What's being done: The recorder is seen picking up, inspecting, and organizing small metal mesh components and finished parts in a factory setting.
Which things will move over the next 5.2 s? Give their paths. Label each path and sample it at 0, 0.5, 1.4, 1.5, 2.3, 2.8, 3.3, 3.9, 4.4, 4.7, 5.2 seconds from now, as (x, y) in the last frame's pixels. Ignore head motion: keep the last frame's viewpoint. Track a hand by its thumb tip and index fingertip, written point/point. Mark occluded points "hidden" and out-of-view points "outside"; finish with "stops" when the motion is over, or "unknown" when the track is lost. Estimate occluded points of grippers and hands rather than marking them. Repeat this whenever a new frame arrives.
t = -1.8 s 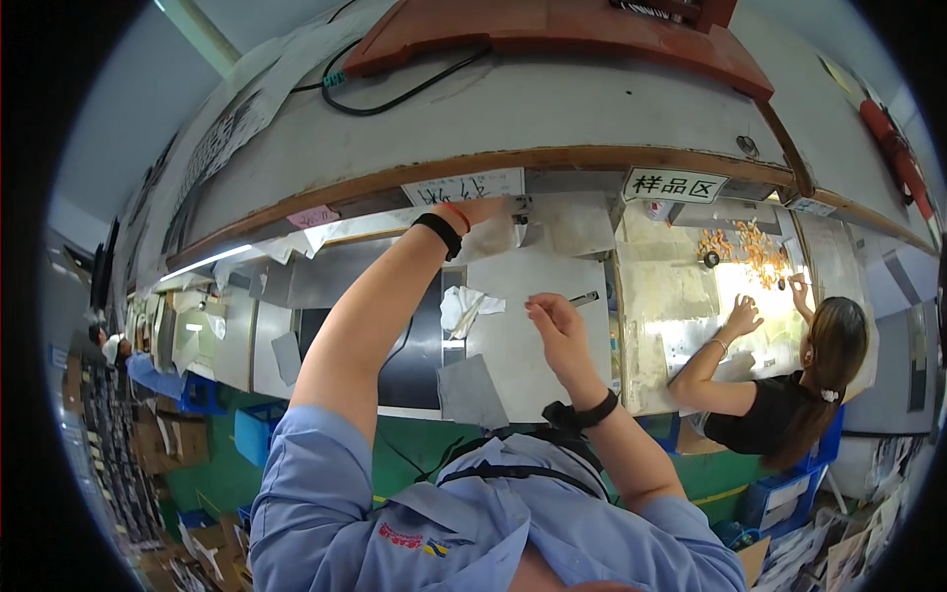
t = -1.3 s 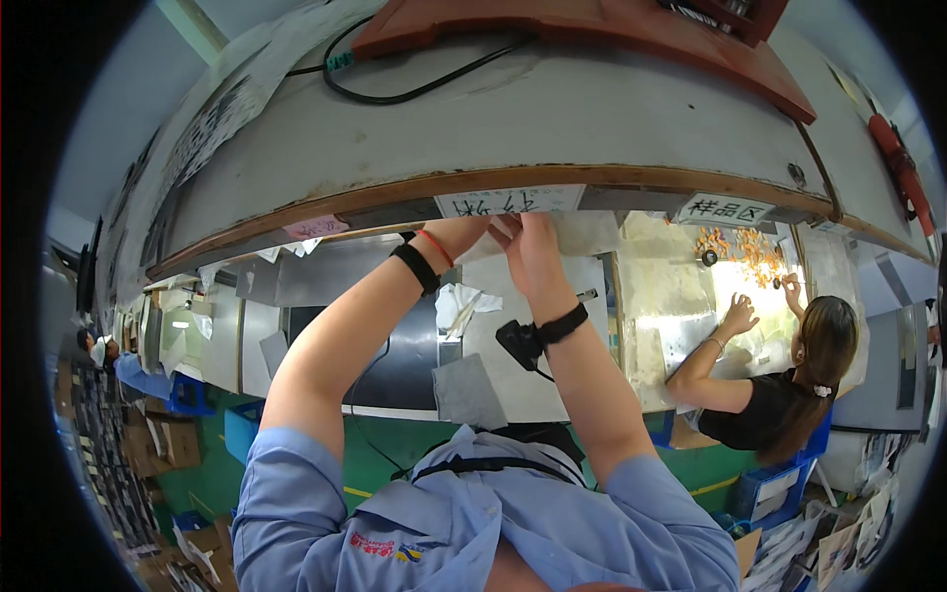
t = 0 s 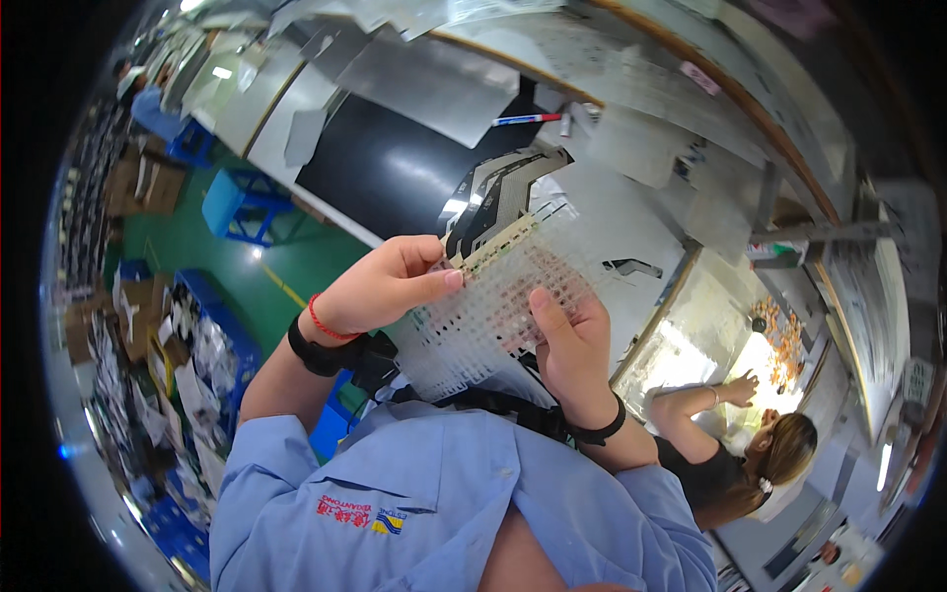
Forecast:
translucent keyboard membrane sheet with ribbon cable: (488, 311) (400, 338) (506, 349) (524, 335) (444, 274) (436, 270) (419, 279) (559, 540) outside outside hidden
translucent keyboard membrane sheet with ribbon cable: (485, 305) (396, 334) (342, 331) (347, 325) (400, 275) (419, 292) (400, 309) (556, 532) outside outside outside
translucent keyboard membrane sheet with ribbon cable: (481, 302) (392, 332) (338, 329) (342, 324) (389, 274) (357, 261) (335, 278) (529, 507) outside outside outside
left hand: (457, 280)/(472, 281) (367, 338)/(386, 319) (319, 333)/(333, 318) (321, 331)/(333, 315) (372, 291)/(388, 283) (347, 274)/(367, 281) (329, 296)/(349, 296) (514, 518)/(522, 506) outside outside outside
right hand: (542, 291)/(527, 265) (425, 314)/(412, 291) (543, 322)/(561, 303) (562, 306)/(579, 290) (451, 263)/(447, 246) (434, 266)/(468, 221) (421, 283)/(447, 257) (571, 544)/(590, 531) outside outside outside

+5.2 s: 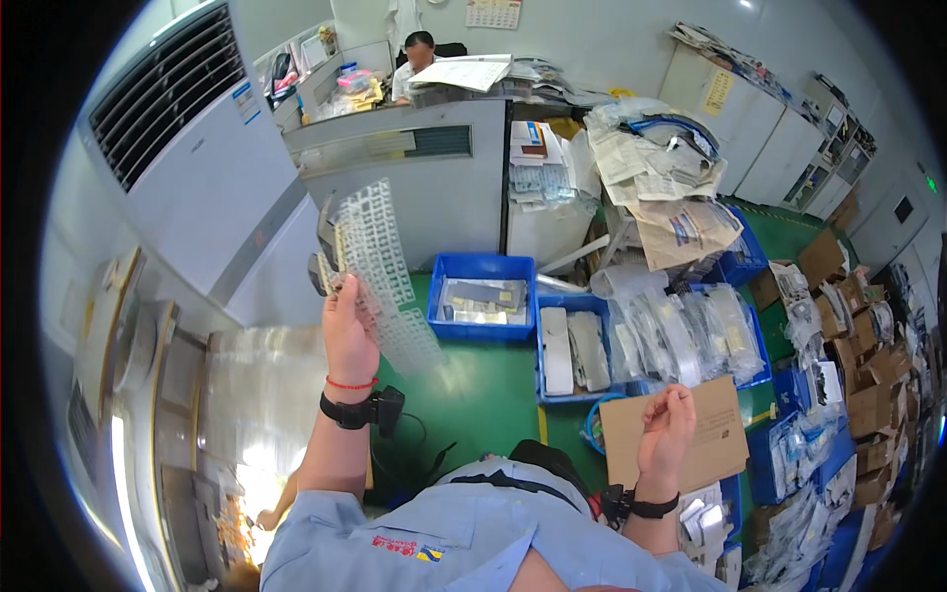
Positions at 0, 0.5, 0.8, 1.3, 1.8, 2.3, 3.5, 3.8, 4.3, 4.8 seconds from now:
translucent keyboard membrane sheet with ribbon cable: (382, 274) (367, 112) (366, 88) (365, 58) (375, 71) (378, 78) (396, 103) stops
translucent keyboard membrane sheet with ribbon cable: (377, 274) (357, 125) (358, 101) (363, 67) (371, 82) (371, 94) (376, 116) (376, 122) (383, 124) (386, 127)
left hand: (352, 279)/(364, 273) (337, 127)/(342, 123) (345, 96)/(349, 95) (357, 66)/(359, 67) (368, 82)/(371, 84) (368, 88)/(371, 89) (372, 107)/(375, 111) (372, 113)/(373, 116) (378, 113)/(379, 117) (381, 115)/(382, 118)
right hand: (677, 391)/(670, 389) (551, 158)/(547, 158) (435, 104)/(431, 106) (370, 62)/(379, 62) (379, 69)/(382, 69) (385, 79)/(386, 79) (403, 103)/(406, 104) (404, 104)/(407, 105) (407, 107)/(410, 108) (409, 108)/(412, 110)

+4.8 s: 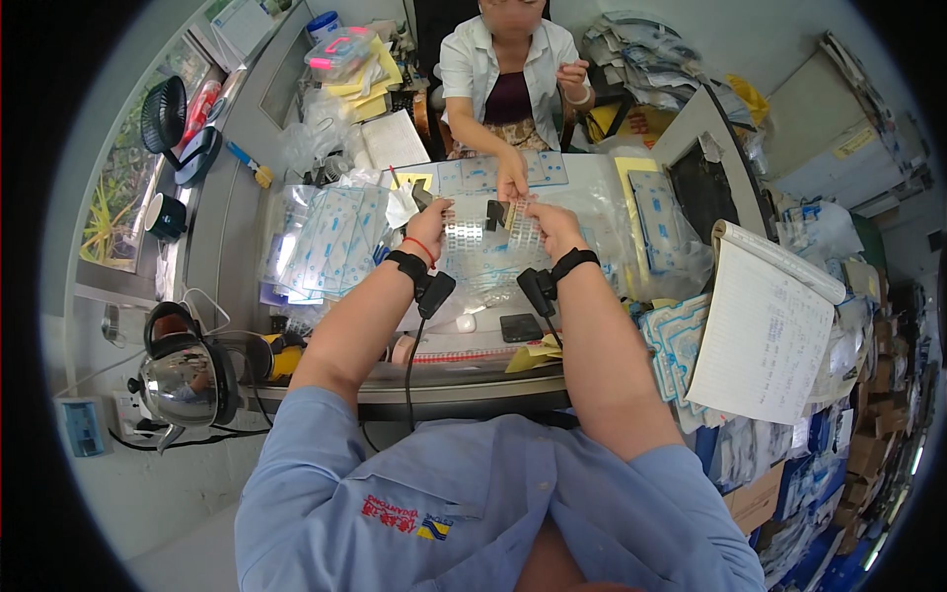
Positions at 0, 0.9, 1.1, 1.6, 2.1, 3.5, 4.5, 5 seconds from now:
translucent keyboard membrane sheet with ribbon cable: (518, 234) (495, 115) stops
translucent keyboard membrane sheet with ribbon cable: (468, 237) (461, 219) (461, 215) (454, 171) outside hidden (464, 196) (468, 191)
left hand: (446, 202)/(449, 207) (443, 182)/(450, 181) (442, 181)/(449, 184) (427, 157)/(431, 158) unknown
right hand: (526, 207)/(529, 208) (471, 165)/(477, 151) (473, 168)/(479, 151) (490, 150)/(490, 134) (534, 151)/(507, 147) (532, 149)/(507, 150) (476, 185)/(486, 177) (477, 183)/(483, 172)

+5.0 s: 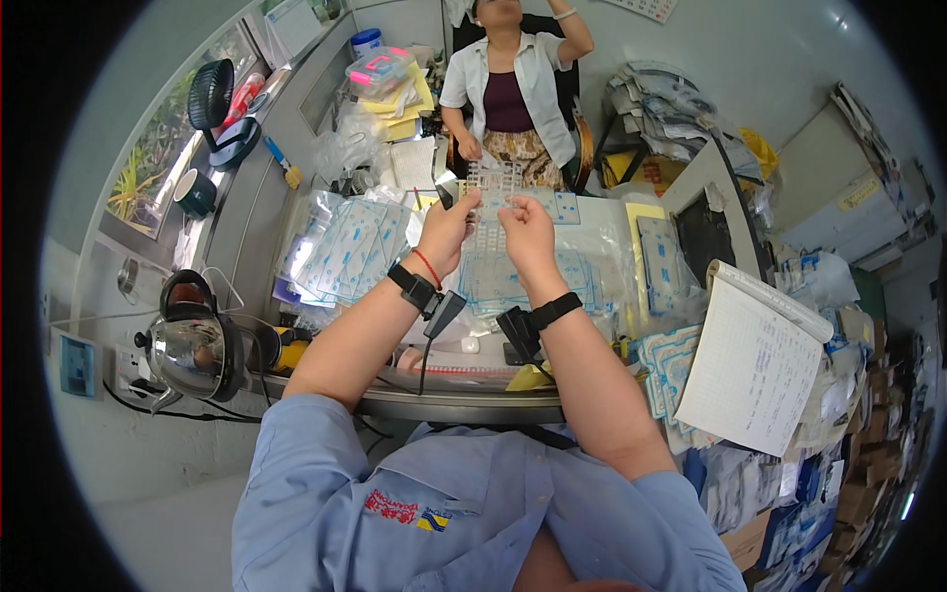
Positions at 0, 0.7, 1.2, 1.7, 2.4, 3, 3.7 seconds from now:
translucent keyboard membrane sheet with ribbon cable: (491, 218) (491, 219) (490, 220) (490, 218) (490, 218) (489, 218) (489, 188)

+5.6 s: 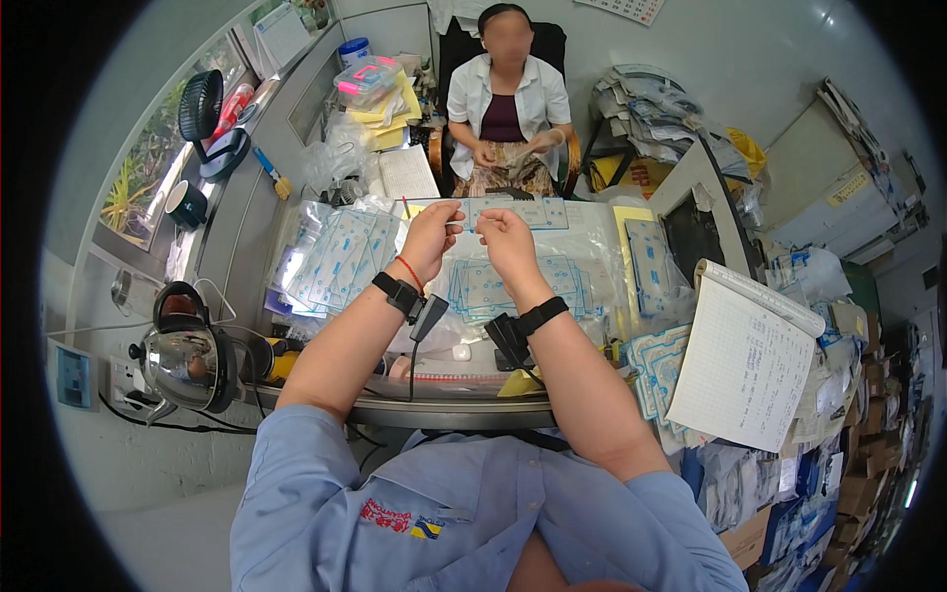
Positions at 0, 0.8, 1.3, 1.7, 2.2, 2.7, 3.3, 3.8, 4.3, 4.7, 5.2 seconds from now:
left hand: (452, 206)/(458, 206) (442, 150)/(447, 149) unknown

